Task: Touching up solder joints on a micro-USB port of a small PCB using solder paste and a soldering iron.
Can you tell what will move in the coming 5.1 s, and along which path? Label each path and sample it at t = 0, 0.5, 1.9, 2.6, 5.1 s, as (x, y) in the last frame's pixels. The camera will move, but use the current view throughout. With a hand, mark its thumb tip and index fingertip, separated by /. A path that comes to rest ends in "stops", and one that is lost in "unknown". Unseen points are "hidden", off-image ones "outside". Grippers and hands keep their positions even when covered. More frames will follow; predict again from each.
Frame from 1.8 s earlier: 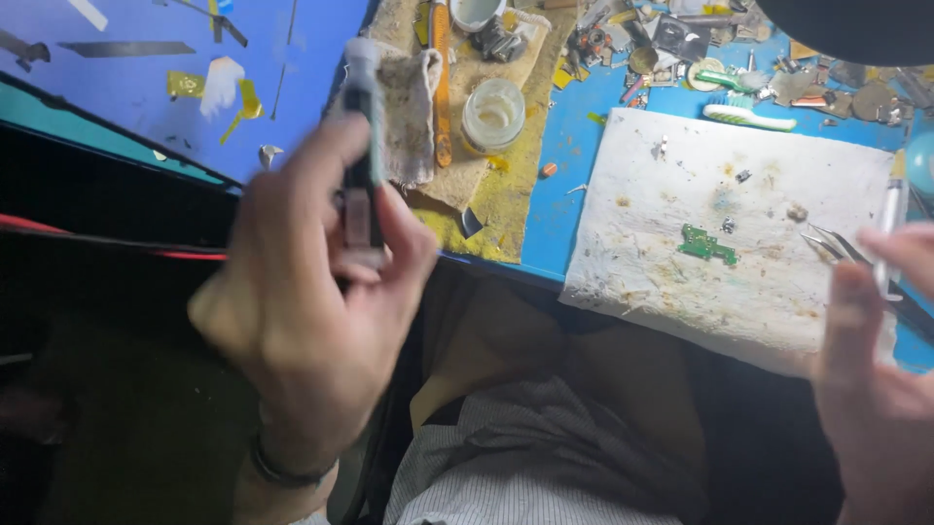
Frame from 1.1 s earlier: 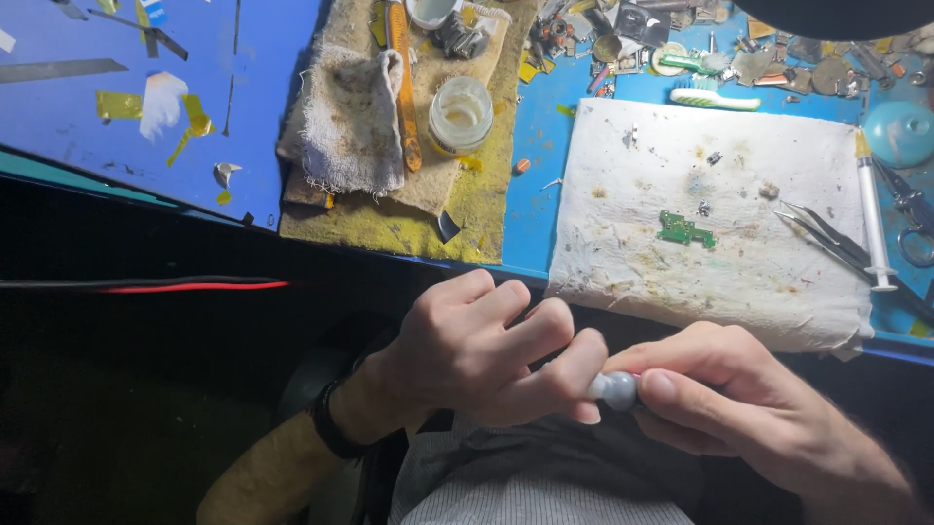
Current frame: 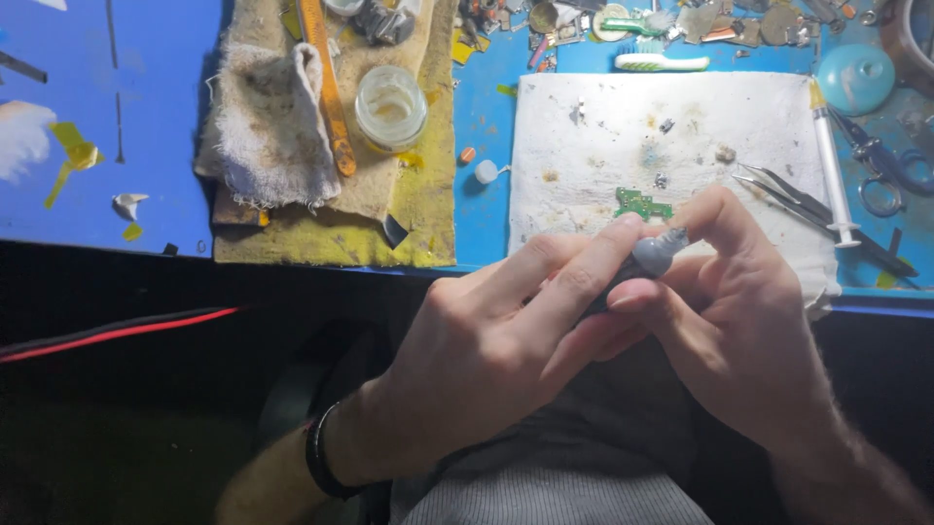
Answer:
solder paste tube with dark label: (635, 267) (579, 178) (572, 200) (561, 196) (509, 163)
thin syringe with yellow needle hub: (832, 168) (832, 168) hidden (750, 175) (751, 323)
left hand: (638, 314)/(626, 224) (617, 184)/(588, 156) (616, 196)/(589, 161) (600, 165)/(600, 163) (618, 185)/(600, 197)
right hand: (635, 291)/(658, 252) (875, 158)/(886, 150) unknown

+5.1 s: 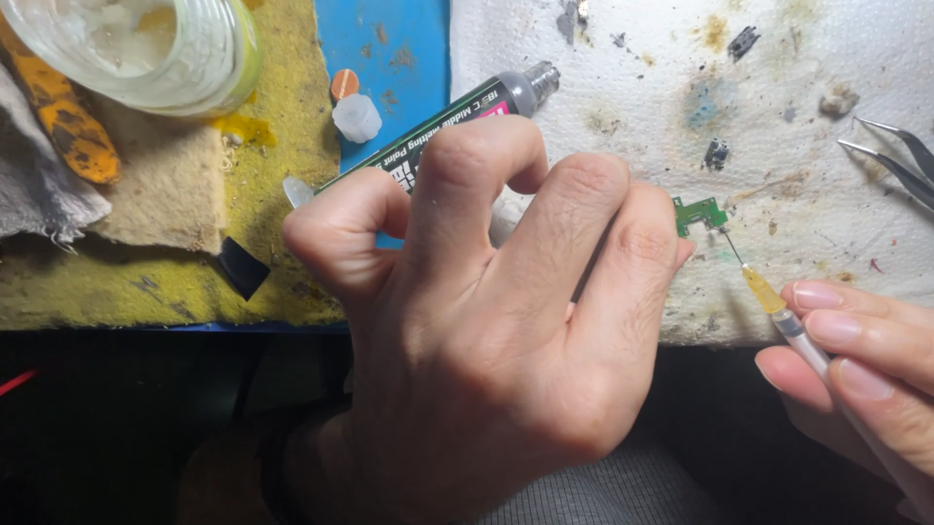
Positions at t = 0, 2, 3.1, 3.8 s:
thin syringe with yellow needle hub: (814, 354) (843, 331) (896, 335) (834, 331)
left hand: (689, 232)/(624, 213) (660, 218)/(610, 220) (652, 241)/(601, 246) (635, 215)/(592, 232)
right hand: (829, 412)/(834, 321) (906, 397)/(885, 345) (931, 362)/(874, 297) (880, 377)/(880, 337)

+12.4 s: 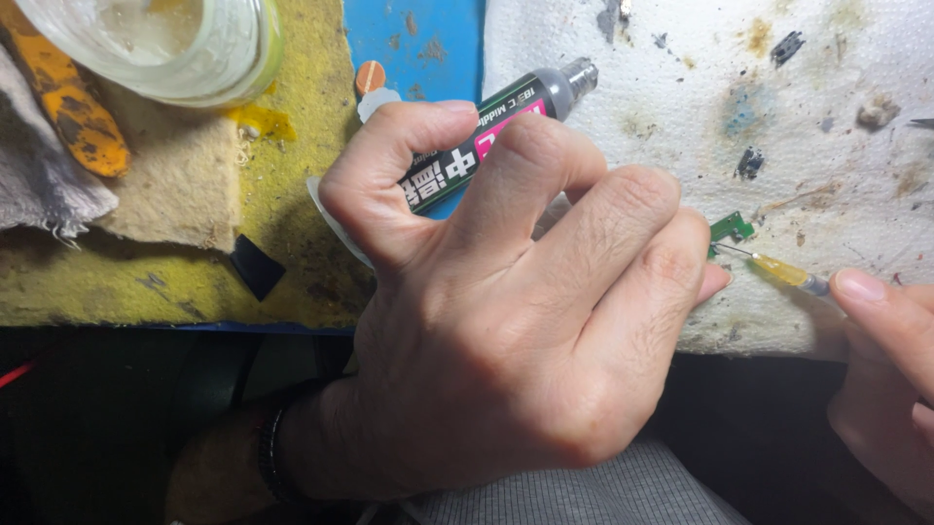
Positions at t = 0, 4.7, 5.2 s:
thin syringe with yellow needle hub: hidden (894, 296) (917, 254)
small green circuit board: (727, 230) (741, 271) (764, 321)
left hand: (709, 221)/(629, 305) (762, 280)/(659, 269) (779, 321)/(700, 340)

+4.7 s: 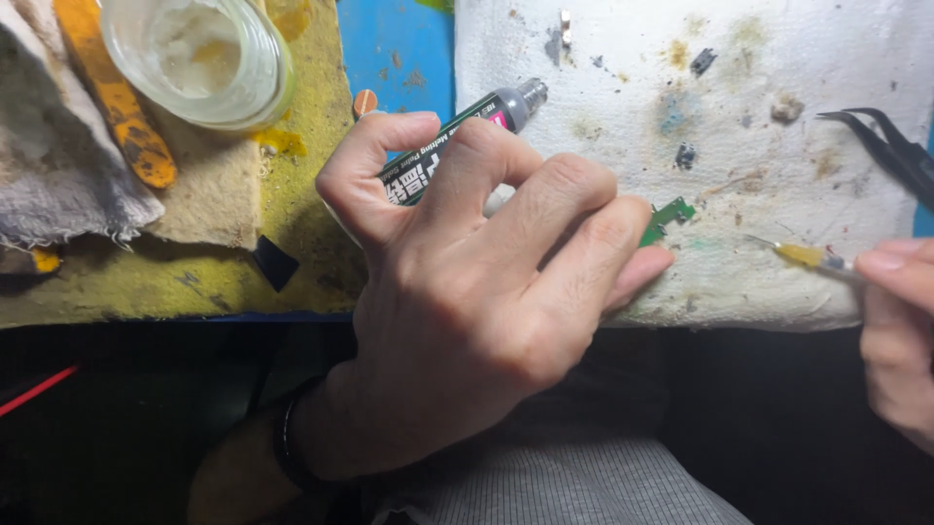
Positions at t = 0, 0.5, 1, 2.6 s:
thin syringe with yellow needle hub: (851, 268) (865, 230) stops
small green circuit board: (667, 219) (697, 264) (689, 261) (653, 247)
left hand: (678, 220)/(610, 228) (715, 268)/(644, 278) (707, 264)/(637, 275) (657, 227)/(580, 242)
right hand: (854, 260)/(930, 345) outside unknown

